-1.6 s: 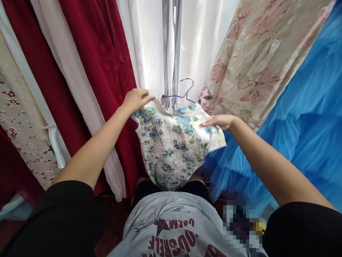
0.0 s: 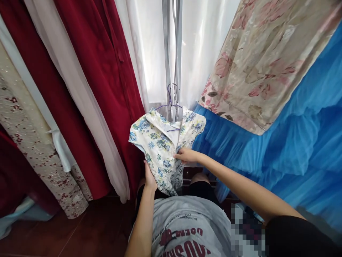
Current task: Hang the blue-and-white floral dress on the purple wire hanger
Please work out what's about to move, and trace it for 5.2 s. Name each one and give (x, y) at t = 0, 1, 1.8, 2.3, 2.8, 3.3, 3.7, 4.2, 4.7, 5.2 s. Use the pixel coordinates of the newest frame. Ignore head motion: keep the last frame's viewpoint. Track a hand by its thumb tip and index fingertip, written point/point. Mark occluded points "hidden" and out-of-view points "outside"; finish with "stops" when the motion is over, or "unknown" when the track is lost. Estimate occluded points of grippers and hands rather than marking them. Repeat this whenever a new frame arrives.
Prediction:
blue-and-white floral dress: (165, 146) (170, 145) (173, 152) (173, 149) (181, 156) (179, 166) (206, 161) (211, 147) (172, 152) (172, 149)
left hand: (160, 158)/(166, 154) (177, 166)/(178, 167) (173, 111)/(175, 113) (144, 98)/(147, 103) (160, 142)/(158, 146) (187, 134)/(187, 134) (192, 172)/(194, 161) (184, 161)/(178, 163) (141, 135)/(138, 142) (140, 124)/(143, 124)
right hand: (172, 158)/(180, 162) (179, 146)/(180, 147) (178, 115)/(180, 118) (179, 135)/(181, 138) (189, 143)/(189, 143) (181, 144)/(182, 153) (198, 126)/(196, 138) (225, 105)/(222, 110) (180, 116)/(182, 117) (183, 111)/(186, 116)

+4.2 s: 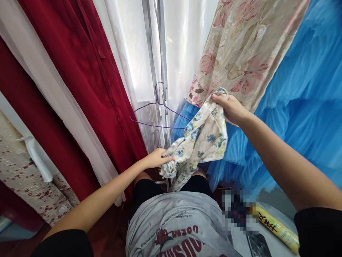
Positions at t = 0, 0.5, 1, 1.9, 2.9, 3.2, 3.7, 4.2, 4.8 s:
blue-and-white floral dress: (199, 143) (163, 150) (162, 147) (170, 140) (168, 144) (167, 149) (170, 154) (165, 149) (172, 144)
purple wire hanger: (159, 114) (159, 114) (159, 114) (152, 100) (178, 96) (167, 104) (167, 110) (171, 111) (171, 111)
left hand: (174, 158)/(169, 161) (130, 136)/(127, 143) (129, 124)/(132, 124) (145, 109)/(142, 112) (138, 117)/(146, 115) (150, 146)/(146, 140) (153, 155)/(150, 150) (156, 162)/(155, 159) (181, 165)/(182, 163)
right hand: (209, 101)/(207, 106) (168, 114)/(171, 114) (170, 109)/(174, 113) (185, 97)/(186, 102) (194, 121)/(196, 102) (192, 124)/(188, 103) (198, 128)/(190, 103) (167, 156)/(170, 165) (181, 148)/(182, 154)

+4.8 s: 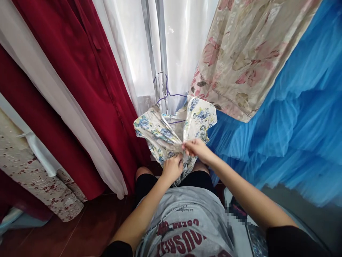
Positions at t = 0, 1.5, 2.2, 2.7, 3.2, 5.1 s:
blue-and-white floral dress: (172, 139) (177, 143) (174, 167) (183, 171) (158, 144) (171, 140)
left hand: (181, 161)/(183, 158) (146, 129)/(149, 132) (178, 133)/(181, 135) (160, 172)/(149, 172) (132, 123)/(130, 124) (134, 116)/(133, 114)
right hand: (181, 143)/(183, 149) (171, 127)/(174, 132) (174, 154)/(176, 155) (201, 146)/(212, 150) (180, 119)/(181, 121) unknown

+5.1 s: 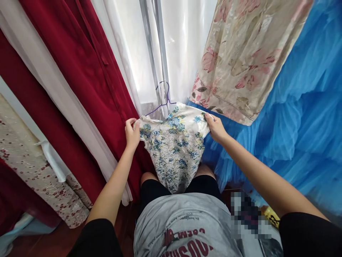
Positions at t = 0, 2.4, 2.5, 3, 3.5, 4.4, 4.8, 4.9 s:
blue-and-white floral dress: (174, 145) (161, 152) (161, 153) (168, 147) (167, 145) (163, 148) (175, 151) (177, 147)

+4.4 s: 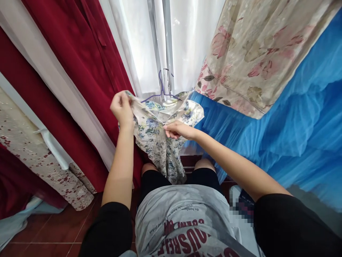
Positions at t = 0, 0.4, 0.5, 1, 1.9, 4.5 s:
blue-and-white floral dress: (165, 140) (177, 143) (179, 139) (186, 158) (192, 140) (169, 141)
left hand: (123, 95)/(128, 95) (145, 126)/(148, 126) (157, 132)/(160, 134) (188, 130)/(190, 129) (175, 149)/(167, 154) (155, 96)/(156, 96)
right hand: (162, 126)/(168, 137) (174, 124)/(175, 131) (181, 127)/(180, 134) (188, 136)/(191, 139) (203, 94)/(205, 99) (191, 105)/(189, 114)

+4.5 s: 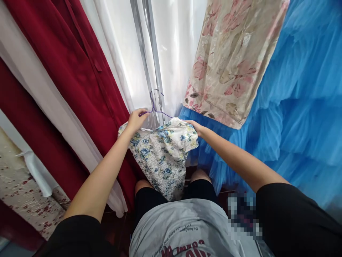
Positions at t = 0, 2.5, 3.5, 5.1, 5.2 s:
blue-and-white floral dress: (163, 153) (171, 150) (164, 150) (163, 148) (165, 147)
purple wire hanger: (156, 116) (173, 105) (158, 107) stops
left hand: (147, 112)/(148, 112) (133, 137)/(147, 135) (164, 170)/(160, 165) (172, 169)/(175, 168) (169, 151)/(171, 145)
right hand: (181, 118)/(180, 126) (211, 116)/(212, 124) unknown

